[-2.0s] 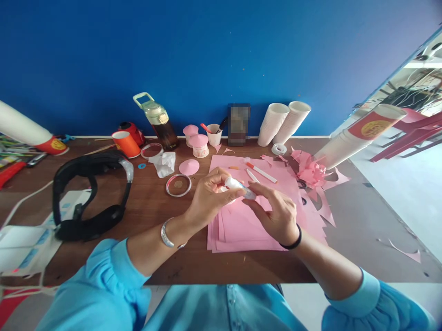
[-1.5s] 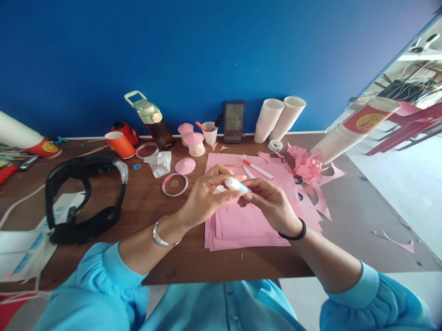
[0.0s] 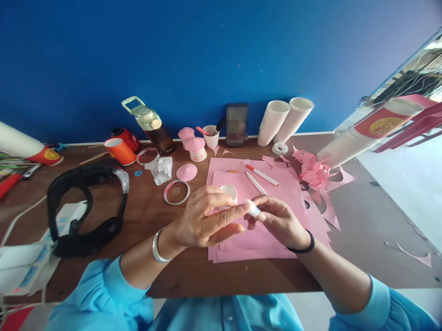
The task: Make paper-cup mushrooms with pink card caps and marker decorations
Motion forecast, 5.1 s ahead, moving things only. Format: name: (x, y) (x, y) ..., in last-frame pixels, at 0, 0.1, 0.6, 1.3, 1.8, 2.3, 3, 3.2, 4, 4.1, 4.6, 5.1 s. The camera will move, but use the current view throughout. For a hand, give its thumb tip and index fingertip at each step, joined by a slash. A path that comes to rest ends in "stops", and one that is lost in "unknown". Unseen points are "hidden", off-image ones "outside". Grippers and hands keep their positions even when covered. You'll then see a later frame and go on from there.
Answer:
white and blue glue stick: (253, 211) (254, 211) (255, 182) (248, 197) stops
pink card mushroom cap: (186, 172) (186, 172) (186, 172) (186, 172) (186, 172) (186, 173) (190, 168) (192, 172) (201, 166) (204, 166) (228, 184) (227, 195)
left hand: (240, 232)/(252, 208) (236, 220)/(247, 202) (222, 199)/(212, 164) (230, 213)/(218, 176) (228, 212)/(218, 178) (191, 183)/(190, 168) (187, 177)/(191, 162) (190, 179)/(193, 162) (202, 174)/(202, 161) (206, 174)/(204, 159) (220, 181)/(215, 171) (218, 192)/(216, 183)
right hand: (256, 216)/(249, 211) (257, 214)/(250, 208) (261, 186)/(257, 183) (256, 143)/(243, 129) (249, 144)/(239, 134) (268, 185)/(260, 176) (270, 195)/(263, 189) (265, 194)/(258, 189) (208, 173)/(213, 168) (207, 171)/(214, 169) (243, 185)/(248, 194) (239, 195)/(244, 203)

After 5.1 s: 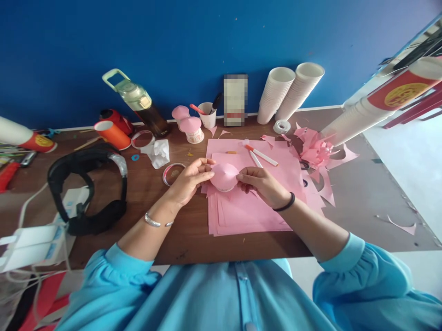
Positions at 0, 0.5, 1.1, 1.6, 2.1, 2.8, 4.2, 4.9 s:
left hand: (215, 173)/(214, 164) (216, 173)/(215, 165) (216, 174)/(215, 166) (211, 174)/(210, 165) (223, 193)/(221, 164) (226, 192)/(226, 168) (232, 187)/(230, 156) (247, 181)/(247, 162)
right hand: (236, 176)/(241, 183) (236, 175)/(241, 182) (235, 175)/(241, 183) (242, 172)/(244, 179) (225, 182)/(219, 164) (219, 179)/(212, 163) (236, 183)/(238, 154) (254, 173)/(251, 155)

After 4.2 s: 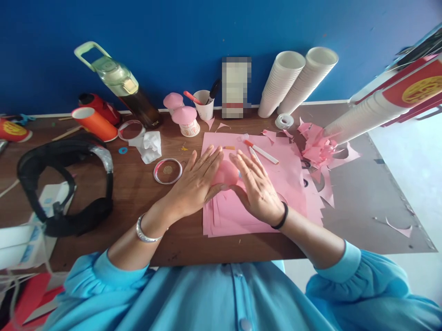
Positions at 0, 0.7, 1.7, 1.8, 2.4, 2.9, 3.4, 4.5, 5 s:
white decorated paper cup: hidden hidden hidden hidden hidden hidden hidden (227, 174) (239, 173)
pink card mushroom cap: (227, 172) (228, 175) (225, 175) (225, 175) (223, 177) (227, 175) (228, 177) (219, 155) (239, 154)
left hand: (229, 187)/(228, 153) (245, 182)/(246, 159) (240, 190)/(241, 152) (239, 191)/(241, 151) (223, 195)/(218, 143) (250, 183)/(242, 149) (248, 181)/(243, 150) (226, 181)/(225, 157) (242, 186)/(239, 157)
right hand: (234, 183)/(238, 153) (254, 174)/(252, 154) (239, 189)/(232, 173) (242, 187)/(234, 171) (248, 187)/(237, 169) (257, 182)/(255, 159) (257, 179)/(253, 156) (234, 192)/(242, 161) (239, 192)/(240, 161)

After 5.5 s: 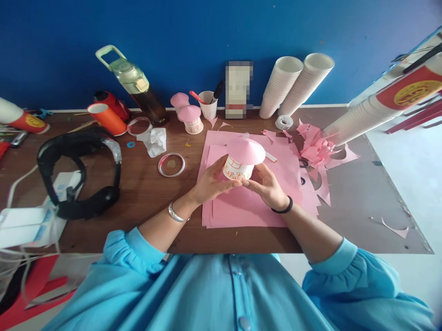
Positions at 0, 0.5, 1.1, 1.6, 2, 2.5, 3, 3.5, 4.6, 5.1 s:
white decorated paper cup: (238, 168) (229, 163) (241, 165) (247, 163) (243, 168) (241, 166) (234, 165) (232, 169) (219, 160) (180, 142)
pink card mushroom cap: (247, 150) (241, 148) (257, 150) (263, 149) (251, 154) (244, 146) (229, 146) (227, 151) (212, 146) (173, 129)
left hand: (240, 184)/(239, 156) (245, 178)/(224, 152) (244, 180)/(227, 148) (224, 163)/(223, 153) (246, 187)/(241, 154) (242, 183)/(245, 159) (230, 172)/(234, 158) (225, 172)/(230, 153) (222, 164)/(220, 147) (185, 146)/(175, 132)
right hand: (241, 182)/(238, 162) (239, 181)/(241, 154) (243, 177)/(245, 156) (249, 176)/(249, 149) (237, 178)/(245, 152) (236, 179)/(244, 151) (233, 185)/(242, 151) (236, 179)/(240, 157) (238, 177)/(237, 163) (237, 180)/(232, 171)

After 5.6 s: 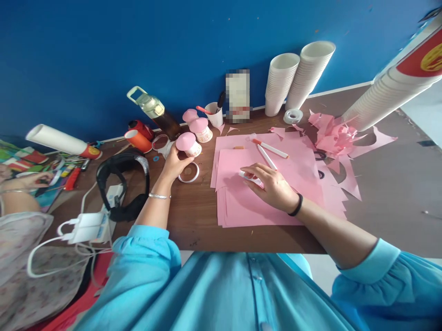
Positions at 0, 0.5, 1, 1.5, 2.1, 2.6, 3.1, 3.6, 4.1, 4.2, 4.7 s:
white and blue glue stick: (247, 175) (247, 175) (247, 175) (247, 175) (247, 175) (247, 175) (247, 175) (247, 175) (247, 170) (249, 167) (260, 158)
left hand: (194, 158)/(185, 140) (192, 134)/(189, 125) (195, 135)/(194, 129) (194, 139)/(194, 127) (193, 153)/(187, 128) (190, 146)/(189, 121) (189, 147)/(188, 125) (193, 146)/(188, 121) (222, 161)/(226, 150) (233, 173)/(239, 170) (229, 196)/(233, 179)
right hand: (246, 180)/(240, 173) (247, 180)/(239, 176) (246, 184)/(239, 180) (246, 183)/(241, 181) (245, 184)/(240, 182) (245, 185)/(240, 182) (245, 186)/(240, 183) (244, 187)/(240, 184) (247, 181)/(242, 178) (250, 177)/(245, 173) (269, 162)/(258, 156)

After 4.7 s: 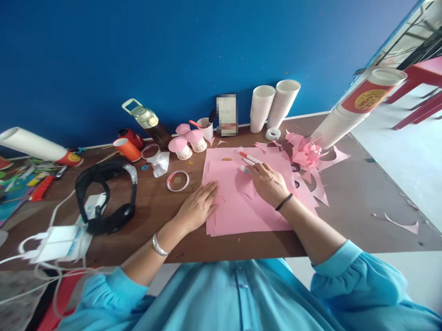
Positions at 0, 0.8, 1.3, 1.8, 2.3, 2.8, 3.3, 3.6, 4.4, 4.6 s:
white and blue glue stick: (246, 169) (253, 168) (258, 154) (249, 162) (244, 165) (243, 166) (242, 167) (259, 158) (251, 154) (251, 154)
clear glue stick cap: (240, 150) (240, 150) (234, 152) (227, 154) (235, 161) (236, 164) (235, 165) (251, 155) (246, 152) (246, 152)
left hand: (218, 205)/(222, 189) (220, 187)/(225, 179) (239, 152)/(243, 147) (231, 152)/(232, 154) (235, 161)/(235, 161) (237, 164)/(234, 166) (241, 169)/(240, 168) (234, 171)/(237, 163) (235, 173)/(237, 170) (231, 177)/(236, 172)
right hand: (254, 173)/(245, 168) (257, 171)/(252, 166) (259, 155)/(256, 153) (252, 165)/(246, 160) (248, 168)/(242, 164) (251, 170)/(242, 165) (248, 168)/(242, 166) (268, 161)/(263, 157) (258, 163)/(253, 153) (260, 169)/(255, 166)

